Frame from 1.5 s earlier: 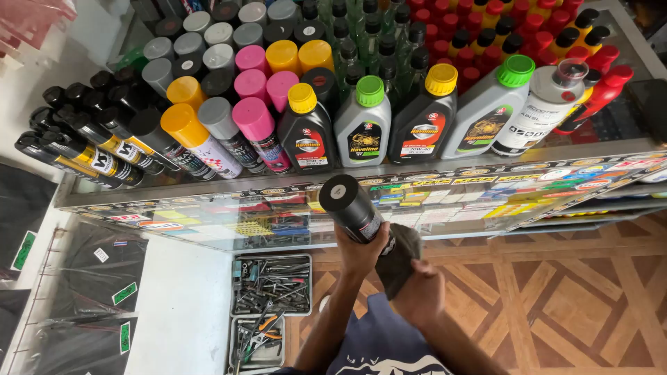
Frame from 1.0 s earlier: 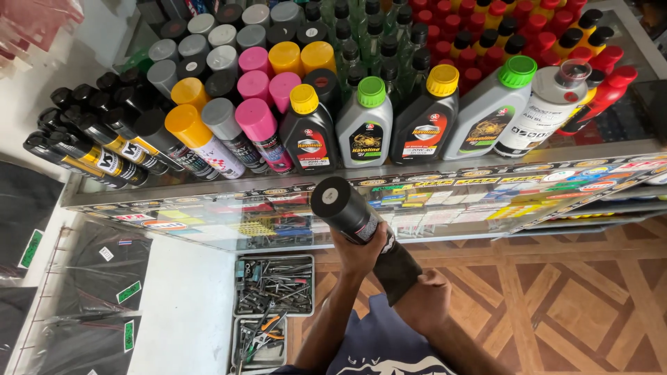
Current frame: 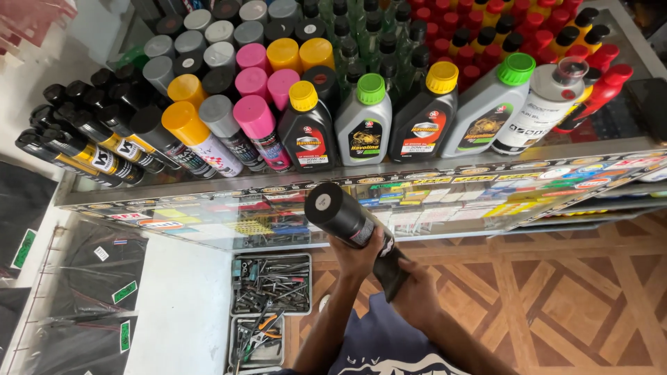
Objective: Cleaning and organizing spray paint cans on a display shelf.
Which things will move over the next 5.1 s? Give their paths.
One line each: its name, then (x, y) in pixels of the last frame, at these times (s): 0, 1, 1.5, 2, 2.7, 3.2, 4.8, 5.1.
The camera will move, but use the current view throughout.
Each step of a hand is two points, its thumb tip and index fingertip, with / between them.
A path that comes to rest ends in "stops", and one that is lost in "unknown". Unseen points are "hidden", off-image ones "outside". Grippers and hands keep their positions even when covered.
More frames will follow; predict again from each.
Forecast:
black spray can with black cap: (347, 222) (397, 237) (397, 264) (370, 224) (348, 221) (354, 213) (39, 38) (88, 35)
dark wiping cloth: (391, 271) (437, 205) (429, 217) (392, 274) (399, 264) (418, 212) hidden hidden
left hand: (378, 230)/(347, 213) (417, 264)/(390, 235) (411, 291)/(409, 249) (394, 240)/(363, 215) (377, 235)/(343, 212) (371, 215)/(337, 198) (19, 37)/outside (106, 45)/outside
right hand: (402, 263)/(382, 253) (398, 232)/(403, 209) (420, 234)/(418, 212) (396, 257)/(380, 254) (410, 254)/(391, 253) (427, 210)/(436, 231) unknown

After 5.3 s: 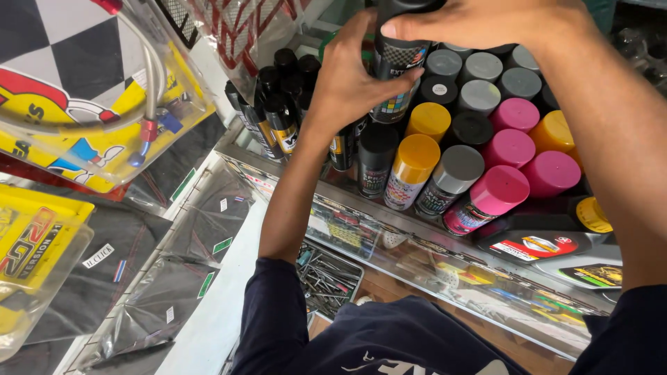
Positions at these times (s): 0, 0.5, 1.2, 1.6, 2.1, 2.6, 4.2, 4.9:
black spray can with black cap: (397, 63) (391, 57) (393, 88) (386, 106) (382, 105) (388, 110) stops
dark wiping cloth: hidden hidden (389, 56) (378, 82) (375, 91) (398, 39) hidden (481, 371)
spray can with grey cap: (394, 83) (394, 83) (394, 83) (394, 83) (394, 83) (394, 83) hidden (429, 307)
left hand: (415, 74)/(387, 16) (403, 68)/(381, 27) (400, 117)/(380, 89) (388, 133)/(376, 99) (389, 138)/(373, 104) (386, 137)/(357, 99) (446, 130)/(393, 59) (462, 347)/(440, 300)
right hand: (398, 30)/(425, 24) (386, 26)/(398, 23) (417, 87)/(389, 53) (407, 115)/(393, 85) (401, 122)/(394, 99) (385, 58)/(395, 50) unknown

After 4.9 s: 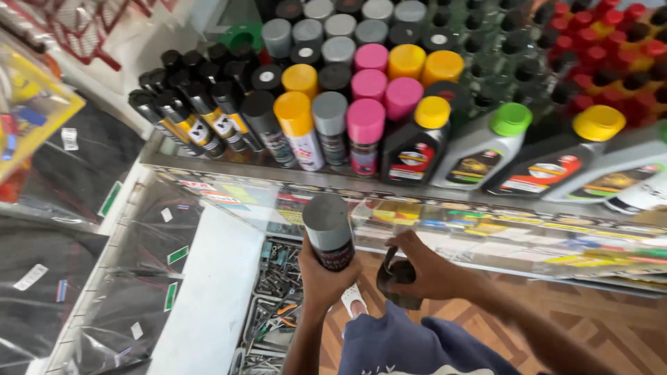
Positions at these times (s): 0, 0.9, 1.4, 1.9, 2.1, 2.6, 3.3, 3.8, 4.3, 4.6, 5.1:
dark wiping cloth: (397, 281) (478, 325) (509, 341) (460, 283) (460, 292) (474, 261) (474, 286) (498, 281) (505, 250) (479, 284) (472, 274)
spray can with grey cap: (331, 237) (502, 305) (458, 287) (442, 252) (445, 255) (460, 271) (476, 265) (489, 268) (493, 275) (469, 263) (462, 244)
left hand: (355, 258)/(332, 226) (539, 336)/(515, 303) (490, 317)/(470, 286) (453, 255)/(448, 249) (448, 252)/(449, 250) (462, 265)/(456, 242) (487, 272)/(481, 245) (509, 300)/(487, 249) (510, 293)/(489, 244) (489, 308)/(467, 244) (481, 266)/(462, 228)
right hand: (398, 289)/(388, 244) outside (509, 346)/(515, 341) (456, 314)/(461, 284) (467, 310)/(472, 282) (472, 286)/(496, 247) (466, 296)/(489, 262) (496, 287)/(519, 248) (505, 276)/(532, 239) (481, 293)/(497, 256) (466, 279)/(484, 241)

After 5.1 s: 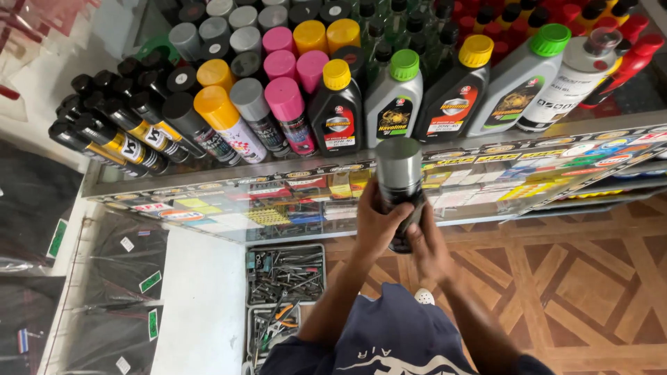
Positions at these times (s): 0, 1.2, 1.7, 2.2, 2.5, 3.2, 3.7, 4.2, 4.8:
dark wiping cloth: (413, 217) (412, 166) (413, 163) (412, 165) (395, 226) (396, 226) (391, 249) (429, 227) (391, 154)
spray can with grey cap: (400, 193) (407, 197) (406, 192) (408, 199) (382, 181) (369, 183) (376, 187) (373, 182) (392, 220)
left hand: (416, 207)/(397, 178) (398, 193)/(398, 178) (383, 185)/(398, 176) (402, 188)/(400, 171) (395, 187)/(378, 171) (395, 199)/(372, 177) (408, 204)/(381, 172) (404, 202)/(379, 171) (415, 246)/(404, 211)
right hand: (407, 222)/(418, 185) (414, 190)/(429, 151) (409, 190)/(423, 151) (411, 190)/(421, 149) (396, 239)/(408, 199) (396, 240)/(403, 206) (407, 236)/(396, 227) (440, 226)/(437, 226) (401, 196)/(406, 154)

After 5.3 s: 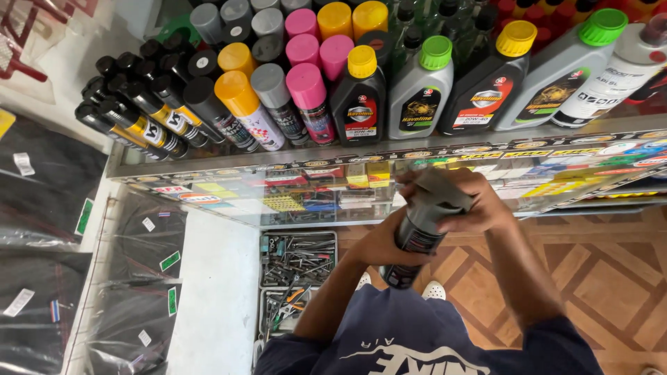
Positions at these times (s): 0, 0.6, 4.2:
dark wiping cloth: (438, 190) (453, 205) hidden
spray can with grey cap: (419, 231) (429, 244) (170, 6)
left hand: (435, 265)/(426, 210) (453, 258)/(424, 207) outside
right hand: (429, 228)/(415, 197) (431, 221)/(431, 196) outside

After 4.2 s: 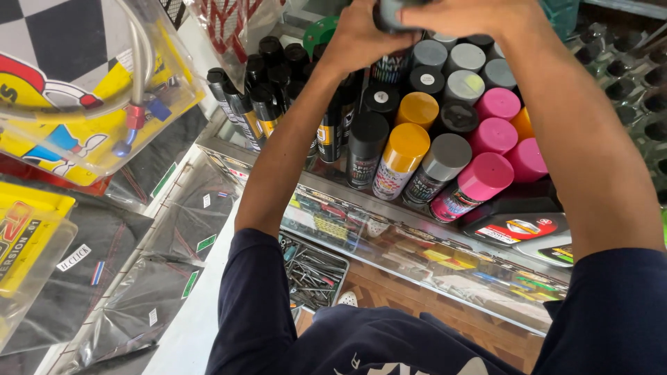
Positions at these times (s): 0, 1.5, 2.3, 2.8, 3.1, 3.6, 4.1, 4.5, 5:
dark wiping cloth: hidden (386, 40) (400, 37) (442, 138) (469, 205) (520, 330) outside outside outside
spray can with grey cap: (391, 47) (390, 72) (390, 72) (390, 72) (390, 72) (390, 72) hidden hidden hidden
spray can with grey cap: hidden hidden hidden hidden hidden (430, 259) (529, 335) (558, 346) (549, 358)
left hand: (412, 41)/(399, 9) (361, 66)/(372, 45) (379, 46)/(381, 38) unknown
right hand: (407, 17)/(428, 23) (399, 59)/(383, 36) (417, 56)/(391, 24) unknown

